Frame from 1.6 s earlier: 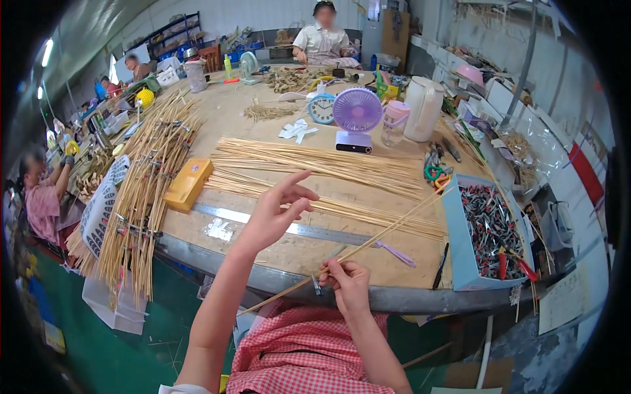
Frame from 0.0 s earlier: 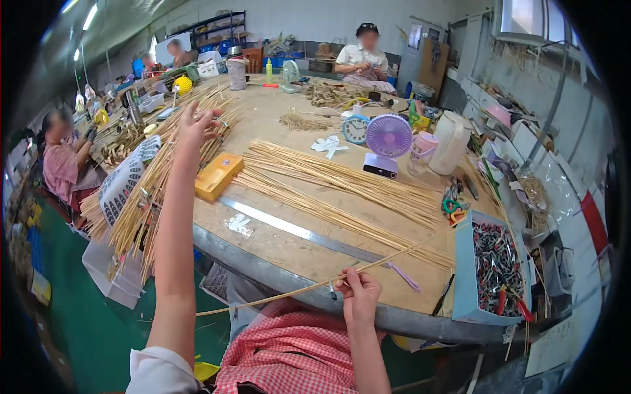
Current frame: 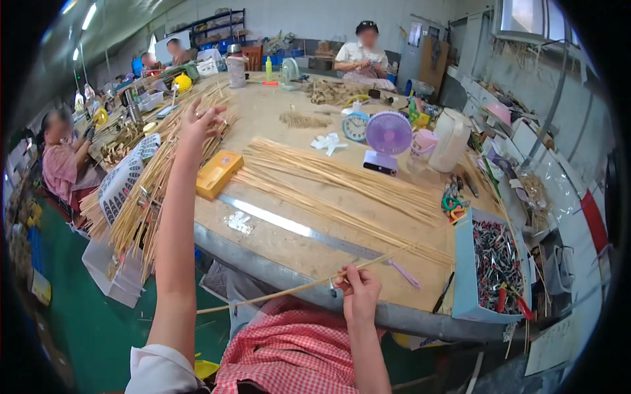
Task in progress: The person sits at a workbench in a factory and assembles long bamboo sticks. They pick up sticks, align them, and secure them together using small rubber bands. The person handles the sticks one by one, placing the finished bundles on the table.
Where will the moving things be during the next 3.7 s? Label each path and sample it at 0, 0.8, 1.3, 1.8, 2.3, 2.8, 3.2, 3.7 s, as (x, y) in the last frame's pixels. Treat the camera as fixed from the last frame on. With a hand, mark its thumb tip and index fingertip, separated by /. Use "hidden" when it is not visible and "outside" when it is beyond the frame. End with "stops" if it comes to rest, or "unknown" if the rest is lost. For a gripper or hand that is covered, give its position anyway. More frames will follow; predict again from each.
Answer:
bamboo stick bundle with clips: (320, 282) (270, 297) (322, 268) (320, 270) (319, 269) (271, 286) (272, 281) (255, 296)
left hand: (213, 108)/(200, 99) (111, 163)/(96, 161) (82, 202)/(74, 206) (86, 203)/(78, 202) (203, 226)/(200, 203) (275, 288)/(274, 286) (270, 284)/(273, 275) (286, 290)/(285, 294)
right hand: (353, 265)/(346, 266) (345, 262)/(341, 263) (331, 261)/(323, 263) (328, 264)/(320, 264) (321, 267)/(313, 268) (321, 269)/(313, 269) (348, 259)/(341, 260) (315, 267)/(310, 272)

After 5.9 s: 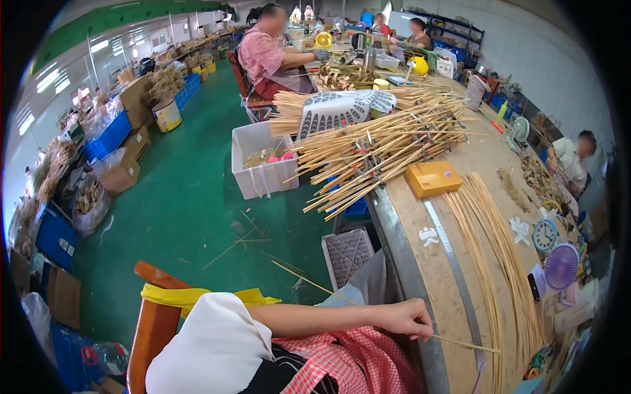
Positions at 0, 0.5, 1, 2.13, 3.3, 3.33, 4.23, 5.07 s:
bamboo stick bundle with clips: (385, 317) (384, 317) (386, 312) (408, 314) (414, 325) (414, 324) (402, 315) (395, 309)
red-tipped metal clip: hidden hidden hidden (437, 337) (449, 358) (451, 358) (439, 341) (421, 334)
left hand: (430, 334)/(420, 340) (430, 334)/(420, 340) (431, 325)/(423, 330) (432, 320)/(429, 323) (422, 305)/(418, 310) (420, 303)/(416, 307) (426, 326)/(426, 326) (429, 323)/(426, 326)

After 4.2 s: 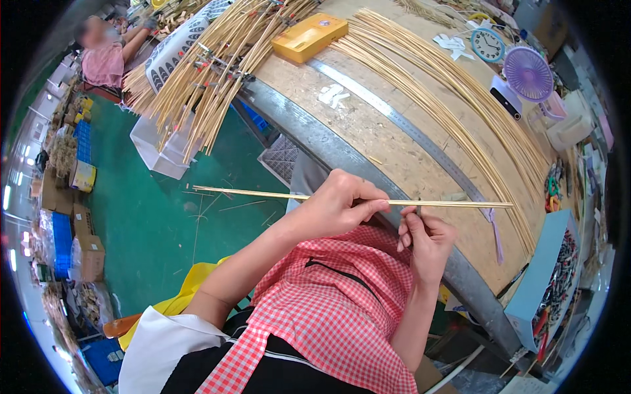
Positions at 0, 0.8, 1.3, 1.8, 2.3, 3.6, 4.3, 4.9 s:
bamboo stick bundle with clips: (353, 201) (341, 198) (361, 206) (361, 209) (263, 147) (229, 22) stops
red-tipped metal clip: (417, 213) (391, 211) (401, 217) (445, 199) hidden hidden hidden hidden
left hand: (384, 206)/(385, 203) (386, 199)/(387, 202) (395, 198)/(391, 214) (330, 153)/(331, 147) (256, 128)/(257, 132) (263, 82)/(274, 63) (189, 272)/(189, 211) unknown
right hand: (409, 214)/(403, 211) (403, 208)/(398, 201) (408, 201)/(403, 193) (448, 180)/(443, 188) (440, 119)/(434, 120) (508, 147)/(508, 147) (519, 167)/(520, 167) (488, 230)/(488, 231)

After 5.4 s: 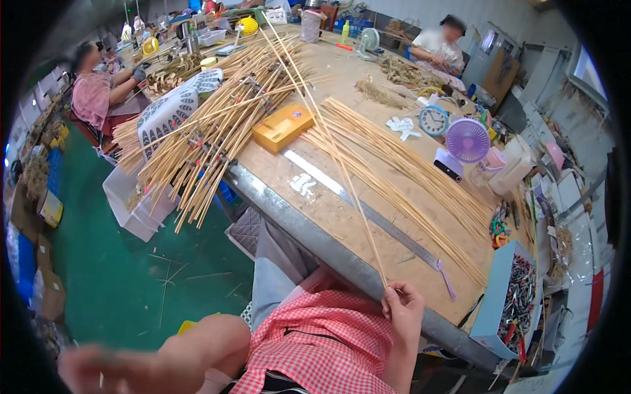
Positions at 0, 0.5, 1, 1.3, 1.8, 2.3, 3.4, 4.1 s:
bunch of thin bamboo sticks: (335, 153) (281, 203) (254, 224) (254, 224) (247, 227) (257, 240) (266, 222) (268, 217)
right hand: (387, 289)/(387, 288) (346, 298)/(344, 299) (352, 299)/(353, 292) (345, 303)/(343, 292) (341, 307)/(337, 297) (426, 228)/(428, 226) (355, 291)/(352, 283) (330, 297)/(330, 288)

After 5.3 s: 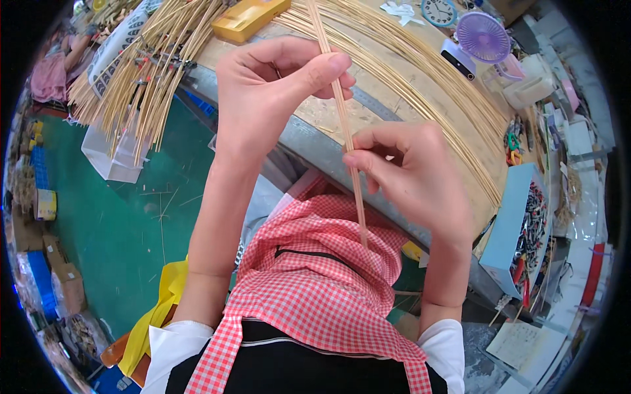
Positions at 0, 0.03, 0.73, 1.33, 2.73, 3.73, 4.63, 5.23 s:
bunch of thin bamboo sticks: (337, 89) (338, 86) (475, 88) (478, 103) (469, 88) (468, 74) (401, 61) (412, 103)
grey metal clip: hidden hidden hidden hidden hidden hidden (525, 227) (525, 241)
left hand: (337, 59)/(341, 60) (338, 57)/(341, 57) (402, 138)/(409, 123) (421, 140)/(429, 127) (357, 153)/(361, 145) (337, 139)/(344, 136) (305, 163)/(313, 162) (321, 173)/(328, 172)
right hand: (353, 161)/(359, 156) (352, 159)/(357, 156) (476, 80)/(471, 70) (503, 85)/(497, 72) (442, 91)/(445, 101) (529, 198)/(527, 193) (513, 232)/(514, 235) (533, 235)/(537, 227)

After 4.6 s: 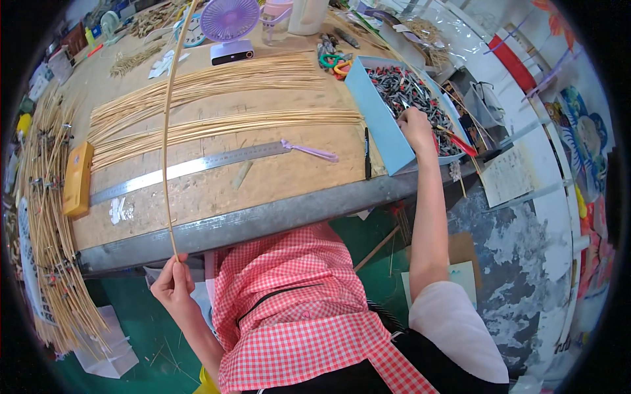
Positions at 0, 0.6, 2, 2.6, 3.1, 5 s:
bunch of thin bamboo sticks: (166, 123) (195, 145) (203, 135) (253, 153) (223, 178) (203, 132)
grey metal clip: (405, 106) (409, 120) (206, 248) (205, 272) hidden hidden
left hand: (177, 261)/(183, 254) (190, 258)/(195, 250) (201, 259)/(205, 251) (199, 272)/(207, 265) (204, 251)/(197, 241) (171, 268)/(177, 266)
right hand: (400, 121)/(404, 121) (410, 108)/(408, 97) (221, 251)/(211, 242) (225, 203)/(217, 206) (200, 270)/(196, 270) (398, 121)/(398, 113)

